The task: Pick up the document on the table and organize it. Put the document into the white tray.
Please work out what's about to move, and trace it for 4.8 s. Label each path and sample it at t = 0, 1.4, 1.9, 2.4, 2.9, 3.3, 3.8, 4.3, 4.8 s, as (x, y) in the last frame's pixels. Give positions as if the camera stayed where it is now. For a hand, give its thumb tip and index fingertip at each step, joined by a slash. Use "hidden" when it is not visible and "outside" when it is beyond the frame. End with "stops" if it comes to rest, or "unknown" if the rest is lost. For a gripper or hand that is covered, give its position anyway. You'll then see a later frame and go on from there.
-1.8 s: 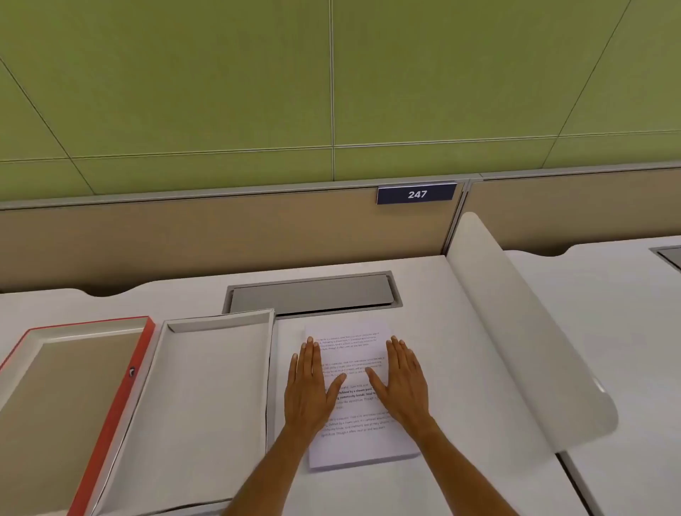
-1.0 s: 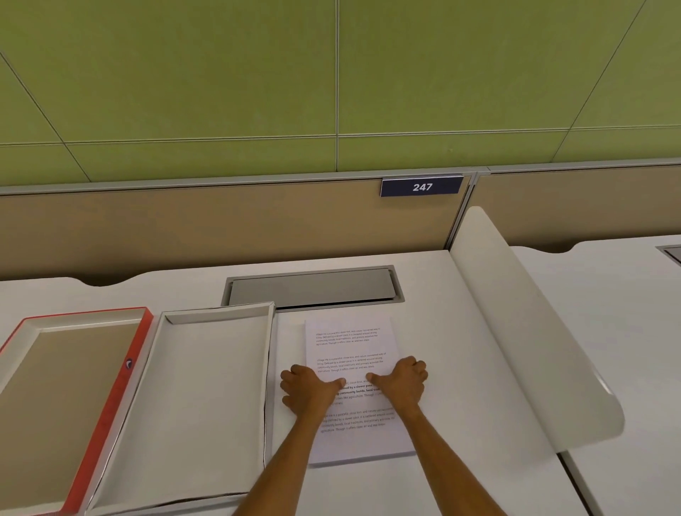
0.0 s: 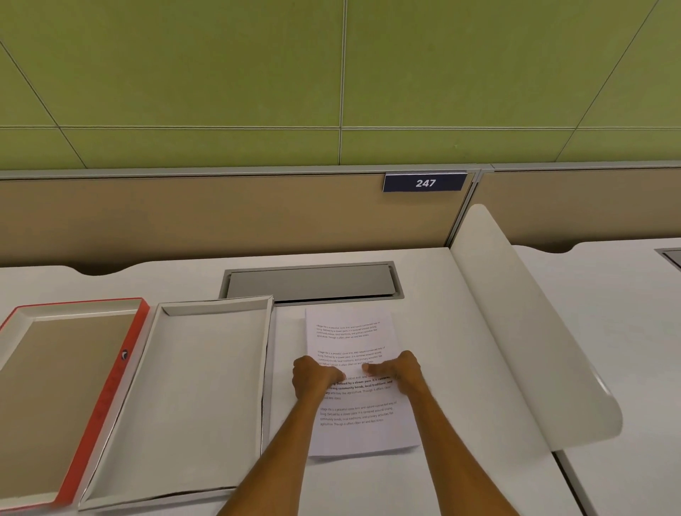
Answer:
stack of printed white paper: (356, 377) (371, 348) (368, 346) (351, 348) (287, 365) (227, 374) (187, 381) (188, 386) (195, 383)
left hand: (345, 376)/(327, 373) (351, 361)/(322, 338) (344, 362)/(321, 339) (331, 343)/(314, 334) (267, 360)/(254, 355) (208, 370)/(199, 365) (169, 379)/(160, 372) (171, 384)/(162, 379) (177, 381)/(168, 376)
right hand: (361, 371)/(380, 366) (387, 358)/(414, 332) (383, 355)/(411, 333) (372, 336)/(398, 325) (306, 352)/(332, 341) (244, 360)/(274, 350) (206, 367)/(235, 356) (210, 376)/(231, 366) (214, 374)/(236, 365)

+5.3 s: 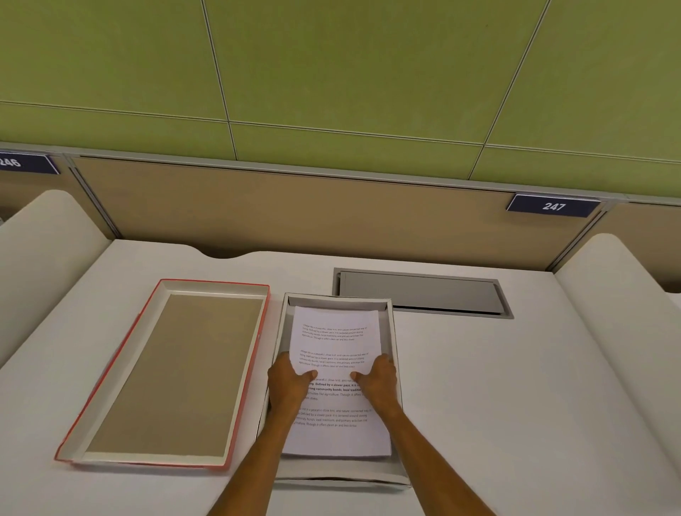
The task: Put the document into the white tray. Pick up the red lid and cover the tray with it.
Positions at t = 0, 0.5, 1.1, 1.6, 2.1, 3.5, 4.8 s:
red box lid: (180, 366) (180, 366) (180, 366) (180, 366) (180, 366) (180, 366) (208, 350)
left hand: (318, 373)/(301, 362) (319, 374)/(295, 366) (323, 376)/(298, 367) (331, 412)/(324, 414) (352, 435)/(346, 424) (187, 373)/(179, 374) (173, 360)/(131, 325)
right hand: (349, 374)/(371, 362) (356, 377)/(377, 365) (352, 374)/(374, 365) (348, 336)/(360, 316) (331, 332)/(337, 310) (269, 324)/(286, 297) (166, 307)/(183, 314)

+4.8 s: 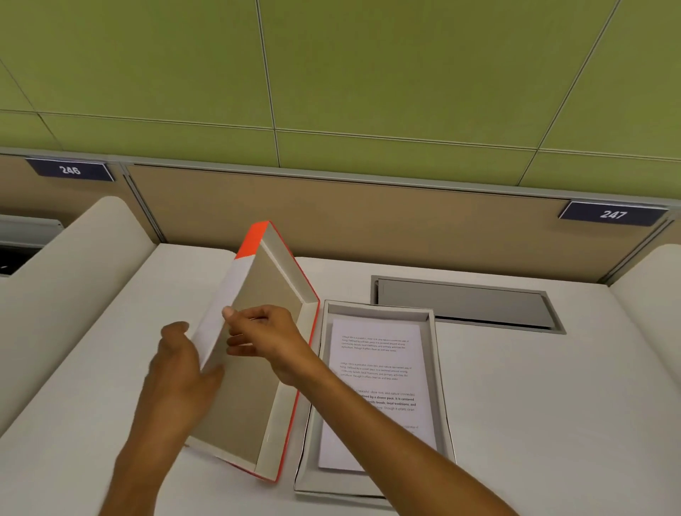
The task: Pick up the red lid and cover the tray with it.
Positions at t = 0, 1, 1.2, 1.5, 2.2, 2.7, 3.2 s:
red box lid: (255, 356) (350, 380) (378, 389) stops
left hand: (232, 367)/(191, 331) (286, 357)/(292, 350) (315, 364)/(310, 350) (322, 368)/(311, 355) (325, 369)/(311, 355) (360, 375)/(342, 347) (357, 380)/(340, 352)
right hand: (225, 314)/(237, 320) (436, 358)/(430, 353) (457, 380)/(446, 388) (454, 387)/(446, 396) (444, 387)/(447, 383) (402, 386)/(423, 355) (397, 386)/(419, 361)

